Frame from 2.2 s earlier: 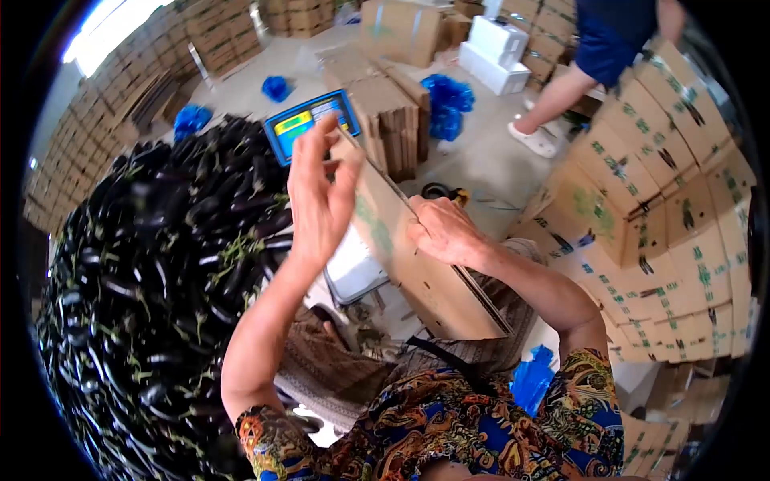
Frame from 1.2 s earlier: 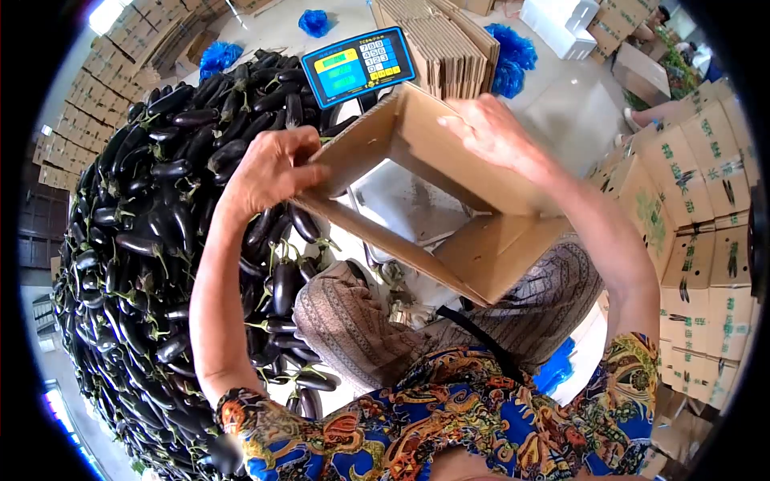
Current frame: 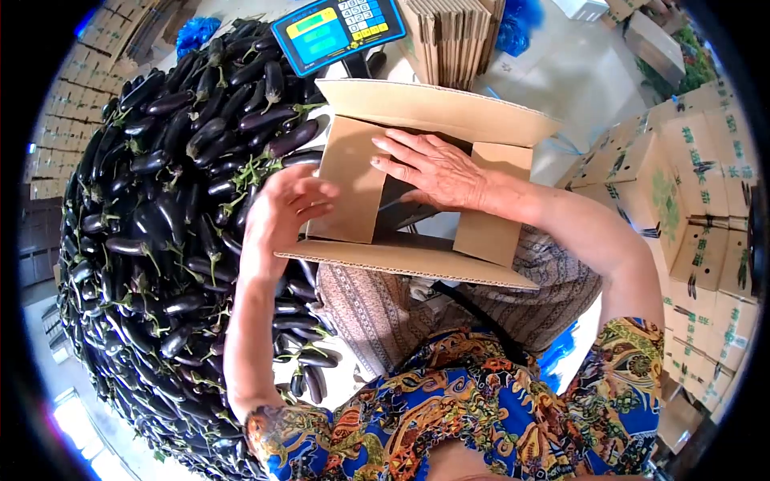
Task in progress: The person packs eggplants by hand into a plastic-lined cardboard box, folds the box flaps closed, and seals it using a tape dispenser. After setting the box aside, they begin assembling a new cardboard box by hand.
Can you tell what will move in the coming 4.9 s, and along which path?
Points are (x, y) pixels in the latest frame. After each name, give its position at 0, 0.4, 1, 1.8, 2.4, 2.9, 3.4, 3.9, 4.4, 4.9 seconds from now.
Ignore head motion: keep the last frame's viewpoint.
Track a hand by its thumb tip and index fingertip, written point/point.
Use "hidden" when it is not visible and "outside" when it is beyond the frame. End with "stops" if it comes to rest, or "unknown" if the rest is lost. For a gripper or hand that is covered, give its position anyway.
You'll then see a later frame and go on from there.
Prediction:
brown cardboard box: (423, 192) (423, 189) (419, 185) (435, 186) (408, 179) (407, 181) (409, 184) (424, 179) (429, 178) (401, 181)
yellow tape dispenser: hidden hidden hidden hidden (536, 259) (531, 244) (544, 238) (626, 182) (596, 129) (432, 131)
left hand: (271, 188)/(314, 165) (347, 142)/(309, 111) (293, 135)/(314, 124) (346, 125)/(344, 116) (328, 118)/(327, 114) (330, 117)/(326, 111) (329, 120)/(328, 113) (337, 117)/(336, 110) (338, 123)/(336, 109) (333, 124)/(331, 112)
right hand: (406, 200)/(376, 161) (426, 142)/(410, 124) (423, 214)/(426, 145) (468, 151)/(471, 112) (546, 255)/(554, 253) (541, 253)/(553, 248) (549, 239)/(557, 236) (652, 188)/(629, 174) (635, 130)/(594, 117) (447, 181)/(444, 112)

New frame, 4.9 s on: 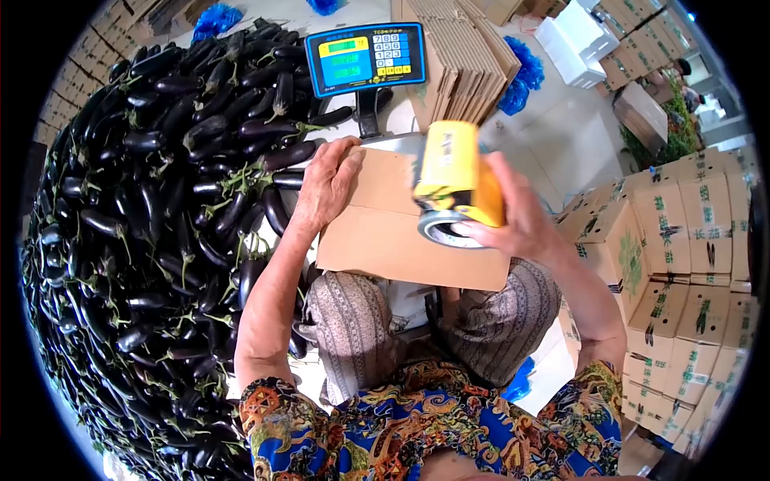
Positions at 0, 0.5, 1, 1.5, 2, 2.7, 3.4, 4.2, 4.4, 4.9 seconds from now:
brown cardboard box: (407, 220) (396, 219) (368, 226) (367, 233) (367, 233) (367, 233) (379, 220) (369, 226) (361, 224) (392, 230)
yellow tape dispenser: (457, 186) (439, 193) (435, 193) (412, 193) (387, 192) (393, 199) (379, 198) stops
left hand: (357, 156)/(354, 143) (353, 157)/(353, 142) (316, 153)/(328, 146) (357, 169)/(366, 191) (345, 168)/(347, 185) (266, 181)/(269, 191) (327, 193)/(327, 198) (296, 162)/(320, 155) (291, 152)/(320, 145) (359, 167)/(350, 143)
right hand: (462, 229)/(469, 172) (446, 232)/(451, 171) (442, 227)/(446, 170) (424, 227)/(426, 166) (409, 226)/(407, 169) (418, 230)/(414, 178) (403, 224)/(400, 177) (414, 228)/(414, 185) stops

